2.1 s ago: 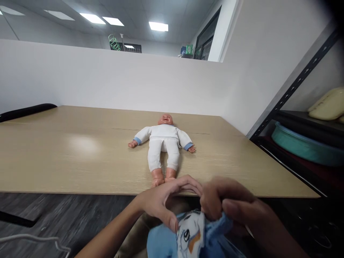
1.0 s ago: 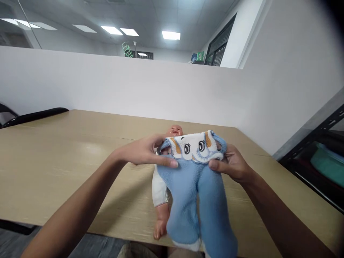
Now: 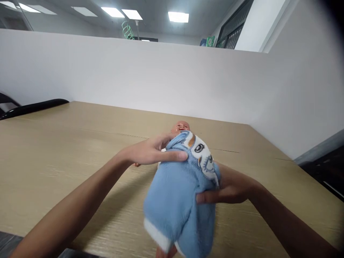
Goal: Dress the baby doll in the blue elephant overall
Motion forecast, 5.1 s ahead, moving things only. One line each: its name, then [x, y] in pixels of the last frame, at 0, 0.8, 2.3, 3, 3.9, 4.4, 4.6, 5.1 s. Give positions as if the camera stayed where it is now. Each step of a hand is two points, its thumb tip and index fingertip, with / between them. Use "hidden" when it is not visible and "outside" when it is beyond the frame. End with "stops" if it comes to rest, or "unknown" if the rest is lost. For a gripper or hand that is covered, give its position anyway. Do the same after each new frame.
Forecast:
blue elephant overall: [184, 186] [197, 209] [184, 187] [178, 225] [177, 210] [179, 192] [180, 190] [185, 192]
left hand: [187, 160]/[191, 156] [178, 222]/[180, 206] [169, 176]/[170, 169] [163, 214]/[161, 203] [158, 195]/[159, 183] [160, 184]/[162, 164] [160, 185]/[160, 166] [192, 183]/[184, 174]
right hand: [198, 200]/[181, 176] [203, 194]/[188, 171] [183, 175]/[186, 174] [174, 215]/[177, 212] [178, 212]/[168, 200] [188, 188]/[188, 176] [196, 178]/[198, 174] [202, 171]/[192, 164]

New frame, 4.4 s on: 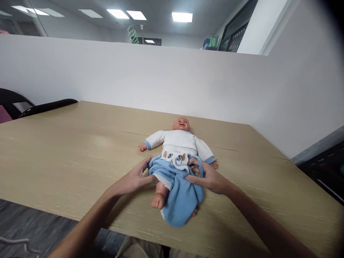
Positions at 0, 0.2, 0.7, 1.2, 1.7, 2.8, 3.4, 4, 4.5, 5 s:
blue elephant overall: [177, 182] [179, 180] [183, 182] [188, 182] [191, 182] [187, 174] [189, 201] [191, 205] [191, 203] [187, 190]
left hand: [161, 174]/[163, 158] [161, 174]/[161, 160] [189, 173]/[183, 166] [191, 178]/[188, 171] [187, 185]/[190, 182] [191, 178]/[197, 171] [186, 199]/[191, 180] [189, 207]/[196, 183] [191, 198]/[198, 180] [192, 194]/[195, 188]
right hand: [186, 178]/[186, 169] [193, 170]/[195, 167] [198, 164]/[190, 159] [203, 167]/[194, 167] [202, 171]/[196, 173] [204, 165]/[199, 158] [202, 217]/[205, 211] [209, 222]/[213, 215] [208, 215]/[207, 201] [207, 198]/[206, 183]

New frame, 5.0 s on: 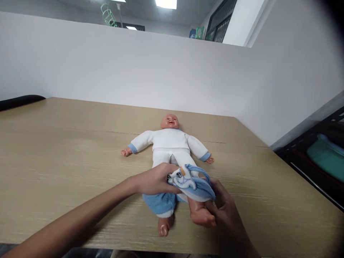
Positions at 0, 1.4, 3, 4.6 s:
baby doll in white clothes: [171, 150] [171, 149] [172, 148] [174, 143]
blue elephant overall: [180, 190] [171, 169] [171, 164] [174, 157]
left hand: [185, 195]/[188, 188] [159, 148]/[157, 150] [156, 147]/[156, 149] [153, 146]/[156, 150]
right hand: [200, 195]/[198, 180] [188, 155]/[190, 158] [190, 150]/[188, 149] [191, 149]/[192, 162]

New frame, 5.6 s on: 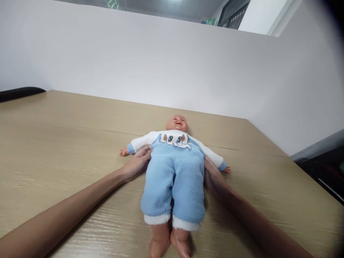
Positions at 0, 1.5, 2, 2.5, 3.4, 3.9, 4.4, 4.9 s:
blue elephant overall: [175, 171] [180, 169] [179, 172] [177, 175] [171, 177] [172, 175] [175, 172] [173, 175]
right hand: [201, 156]/[196, 151] [200, 164]/[193, 159] unknown

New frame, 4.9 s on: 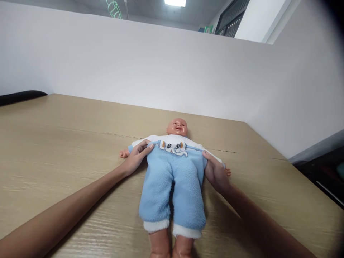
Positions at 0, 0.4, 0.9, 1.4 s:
left hand: [155, 145]/[155, 149] [152, 142]/[151, 144] [151, 145]/[151, 146] [142, 151]/[146, 146]
right hand: [202, 150]/[193, 153] [177, 131]/[179, 130] [146, 146]/[144, 145] [162, 139]/[150, 135]

